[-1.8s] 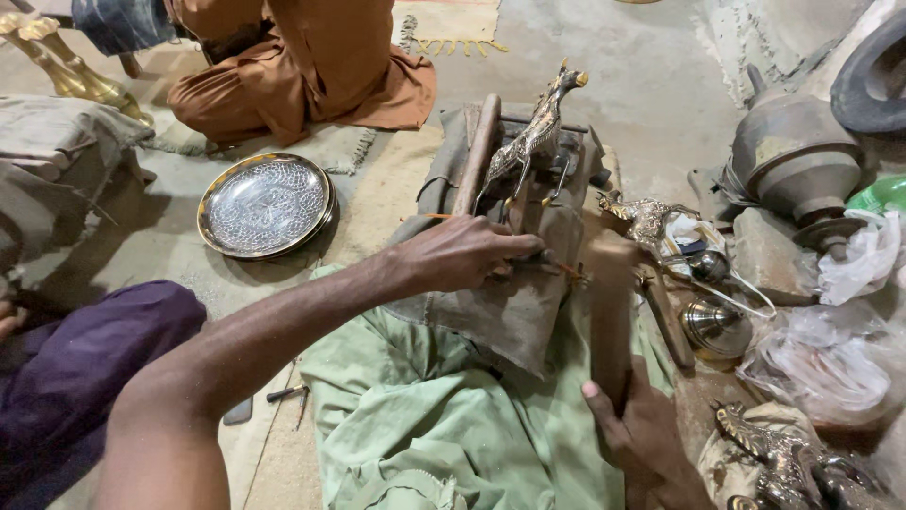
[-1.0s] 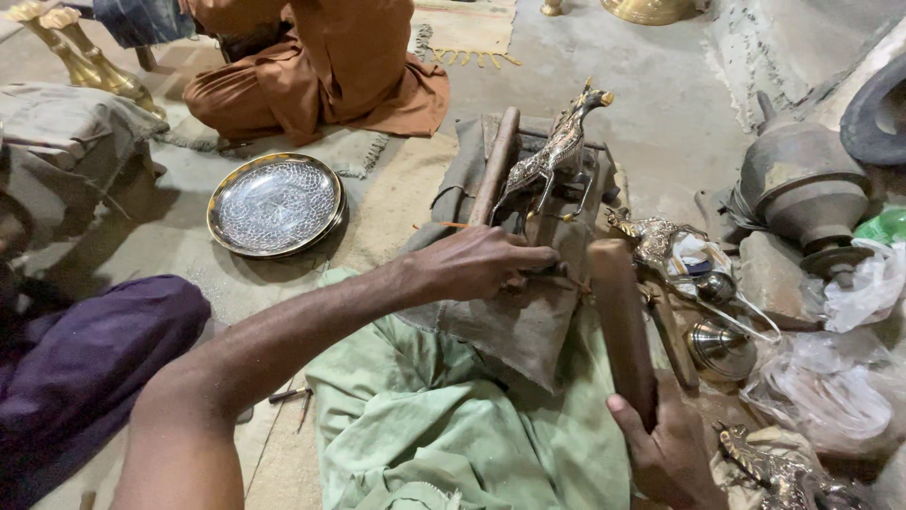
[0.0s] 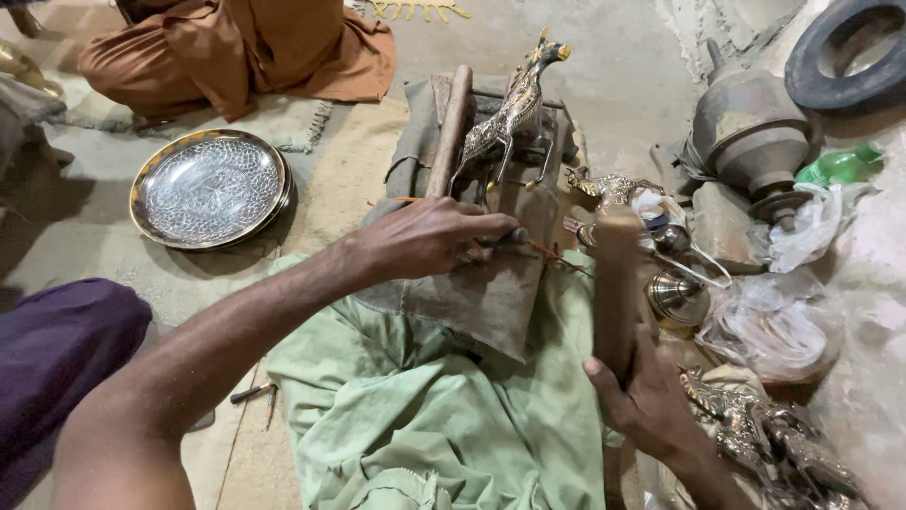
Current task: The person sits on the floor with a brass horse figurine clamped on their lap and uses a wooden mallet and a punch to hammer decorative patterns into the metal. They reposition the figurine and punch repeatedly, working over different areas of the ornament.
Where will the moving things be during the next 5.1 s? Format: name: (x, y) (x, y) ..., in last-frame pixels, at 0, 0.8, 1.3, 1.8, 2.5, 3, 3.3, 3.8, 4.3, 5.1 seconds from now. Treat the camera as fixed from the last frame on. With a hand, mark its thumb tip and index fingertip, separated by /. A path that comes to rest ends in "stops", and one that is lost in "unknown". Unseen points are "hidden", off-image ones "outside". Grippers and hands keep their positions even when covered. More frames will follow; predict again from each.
wooden mallet stick: (614, 312) (626, 296) (621, 426) stops
dark metal punch: (507, 237) (420, 206) (330, 255) (318, 263) (301, 263) (306, 261) (314, 264) (316, 258) (315, 253) (276, 263)
left hand: (479, 254)/(517, 225) (433, 237)/(437, 198) (348, 269)/(334, 241) (333, 274)/(318, 252) (316, 275)/(301, 249) (319, 274)/(304, 251) (328, 275)/(313, 253) (330, 269)/(316, 246) (332, 268)/(316, 242) (295, 277)/(277, 250)
right hand: (588, 359)/(614, 335) (616, 346)/(638, 334) (483, 381)/(474, 369) (491, 412)/(498, 417) (485, 416)/(491, 414) (484, 408)/(485, 408) (485, 425)/(479, 420) (493, 426)/(501, 430) (463, 430)/(473, 436) (501, 402)/(508, 402)

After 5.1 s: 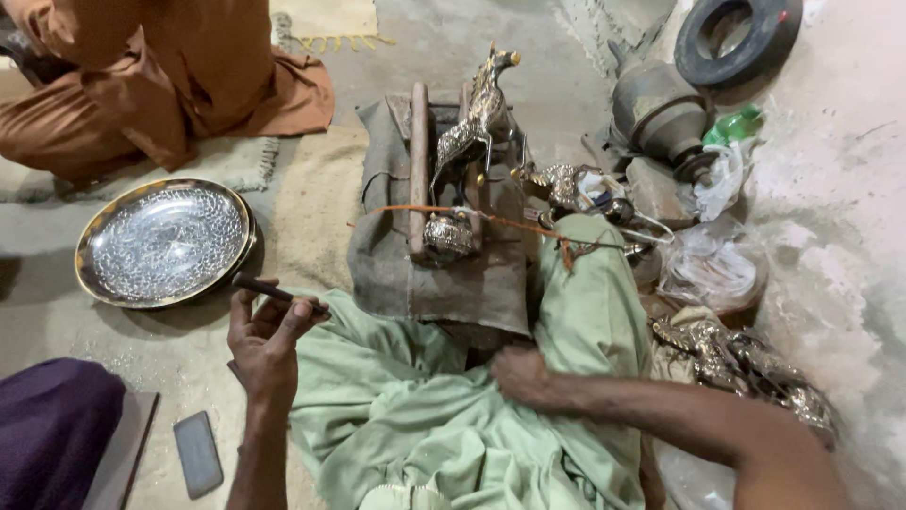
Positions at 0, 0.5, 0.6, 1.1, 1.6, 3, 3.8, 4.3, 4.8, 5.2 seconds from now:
brass horse figurine: (471, 129) (471, 129) (471, 129) (471, 129) (471, 129) (441, 70) (401, 72) (397, 54) (408, 49) (394, 87)
dark metal punch: (278, 293) (298, 281) (297, 285) (309, 257) (360, 183) (321, 27) outside outside outside outside
orange cord: (460, 211) (462, 209) (471, 202) (471, 188) (474, 190) (485, 217) stops
left hand: (301, 303)/(275, 281) (322, 298)/(297, 269) (320, 299)/(294, 270) (332, 278)/(303, 241) (372, 203)/(368, 193) (408, 78)/(348, 31) (352, 20)/(307, 10) (338, 1)/outside outside outside
right hand: (507, 389)/(514, 387) (587, 240)/(592, 221) (613, 208)/(614, 202) (602, 146)/(613, 156) (573, 124)/(563, 160) (451, 90)/(445, 16) (466, 146)/(474, 136) (465, 101)/(464, 76) (454, 112)/(447, 114) (405, 189)/(398, 160)

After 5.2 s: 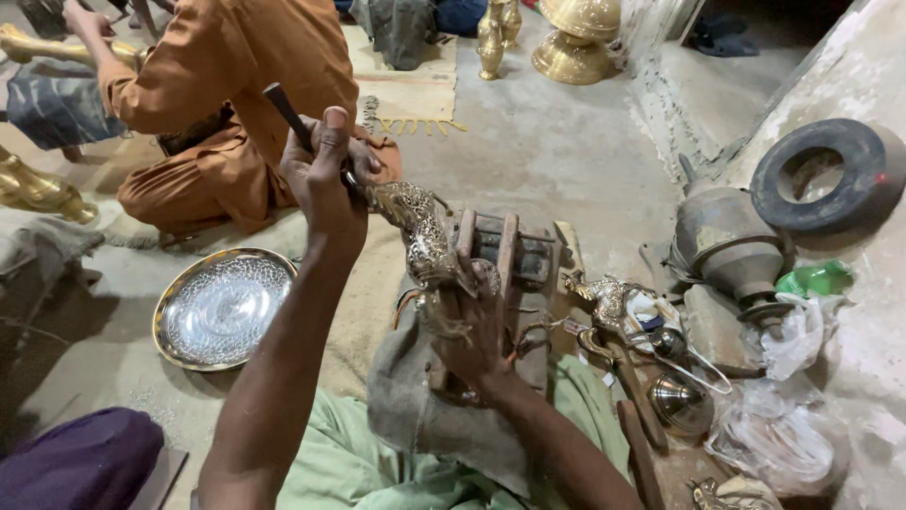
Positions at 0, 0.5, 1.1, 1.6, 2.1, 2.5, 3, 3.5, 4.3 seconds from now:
brass horse figurine: (426, 238) (413, 240) (429, 232) (412, 297) (416, 424) (423, 378) (410, 397) (415, 404) (419, 408)
dark metal punch: (297, 127) (276, 144) (295, 71) (368, 131) (497, 316) (502, 280) (482, 311) (474, 312) (478, 305)
orange cord: (521, 340) (521, 340) (521, 340) (521, 340) (521, 340) (521, 340) (521, 340) (504, 355) (534, 349)
left hand: (333, 112)/(323, 145) (316, 126)/(302, 163) (300, 70)/(337, 85) (416, 191)/(382, 153) (483, 361)/(495, 334) (503, 312)/(498, 292) (486, 359)/(470, 324) (480, 366)/(475, 308) (481, 357)/(463, 313)
right hand: (432, 313)/(427, 288) (416, 333)/(421, 278) (444, 290)/(447, 267) (446, 385)/(435, 361) outside/(373, 485) (369, 438)/(361, 370) outside/(369, 495) (515, 329)/(516, 321) (584, 333)/(576, 332)

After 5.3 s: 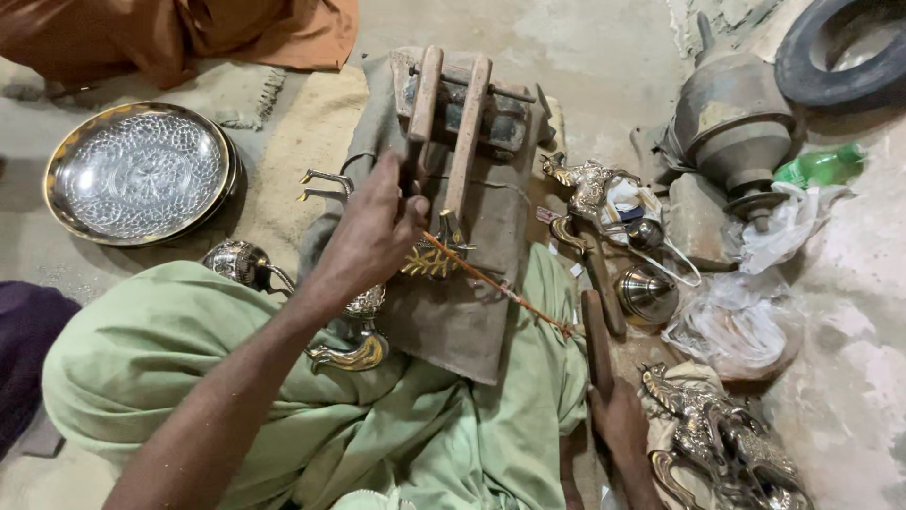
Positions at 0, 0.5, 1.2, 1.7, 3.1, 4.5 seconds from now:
brass horse figurine: (362, 290) (372, 270) stops
wooden mallet stick: (600, 361) (638, 296) (608, 237) (617, 224) (653, 191) (609, 191)
dark metal punch: (405, 177) (470, 176) (500, 190) (500, 192) (487, 193) (425, 175)
left hand: (419, 204)/(409, 187) (466, 216)/(472, 165) (473, 213)/(504, 169) (470, 214)/(501, 181) (471, 221)/(492, 173) (441, 194)/(408, 148)
right hand: (591, 384)/(614, 380) (603, 338)/(643, 302) (608, 290)/(620, 237) (612, 277)/(629, 227) (636, 253)/(662, 218) (654, 250)/(655, 191)

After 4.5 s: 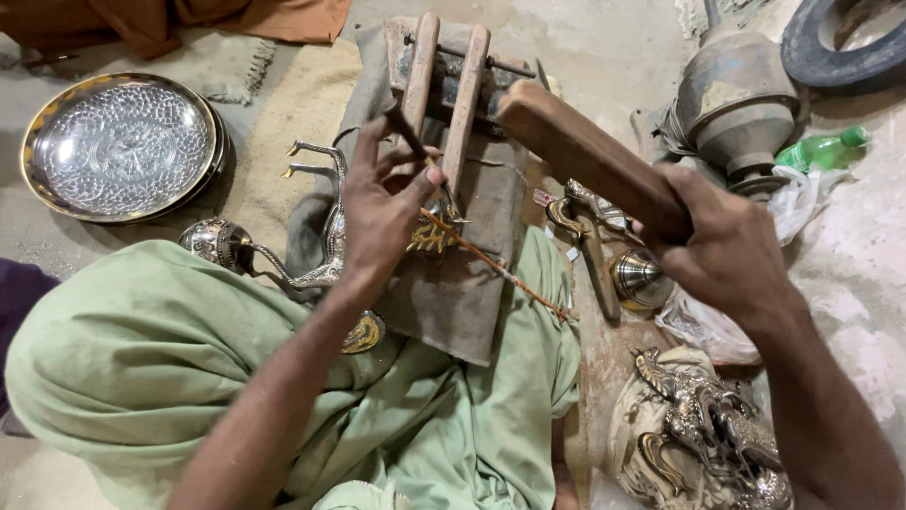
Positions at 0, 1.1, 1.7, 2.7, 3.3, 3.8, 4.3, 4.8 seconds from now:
wooden mallet stick: (609, 170) (566, 113) (540, 86) (556, 102) (567, 125) (577, 123) (598, 135) (586, 104)
dark metal punch: (419, 150) (426, 184) (429, 177) (436, 179) (438, 180) (444, 182) (447, 145) (455, 142)
left hand: (436, 170)/(402, 121) (446, 188)/(405, 161) (447, 191)/(407, 150) (454, 193)/(418, 152) (453, 198)/(425, 154) (456, 199)/(435, 152) (445, 165)/(451, 109) (442, 161)/(459, 103)
right hand: (653, 232)/(656, 171) (608, 89)/(616, 75) (618, 88)/(617, 63) (632, 112)/(635, 92) (638, 120)/(635, 103) (643, 137)/(637, 102) (650, 164)/(636, 125) (641, 141)/(620, 100)

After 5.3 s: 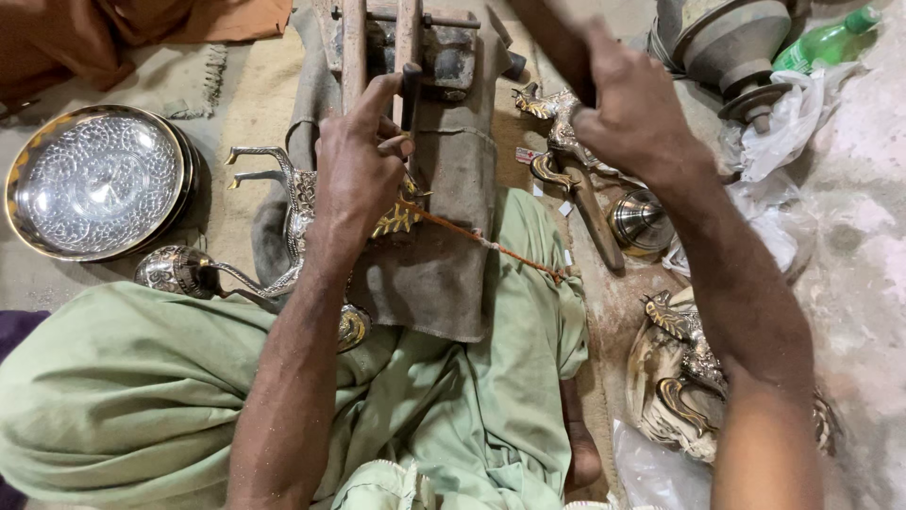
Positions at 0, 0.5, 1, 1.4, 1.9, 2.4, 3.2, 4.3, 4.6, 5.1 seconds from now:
wooden mallet stick: (563, 45) (558, 74) (532, 50) (546, 54) (509, 28) (567, 21) (515, 39) (543, 32) (545, 50) (517, 54)
dark metal punch: (409, 113) (409, 124) (393, 123) (385, 143) (390, 124) (387, 117) (387, 124) (387, 119) (389, 122) (396, 125)
left hand: (392, 141)/(401, 81) (406, 149)/(405, 83) (388, 148)/(385, 97) (395, 157)/(375, 103) (399, 144)/(367, 80) (399, 139)/(365, 81) (400, 141)/(360, 84) (400, 146)/(362, 84) (403, 151)/(364, 81) (400, 156)/(381, 91)
right hand: (605, 108)/(587, 52) (605, 94)/(569, 44) (590, 76)/(550, 28) (599, 57)/(541, 20) (601, 56)/outside (598, 38)/(591, 42) (594, 34)/(573, 15) (592, 59)/(587, 26) (595, 61)/(575, 24) (605, 92)/(582, 46)

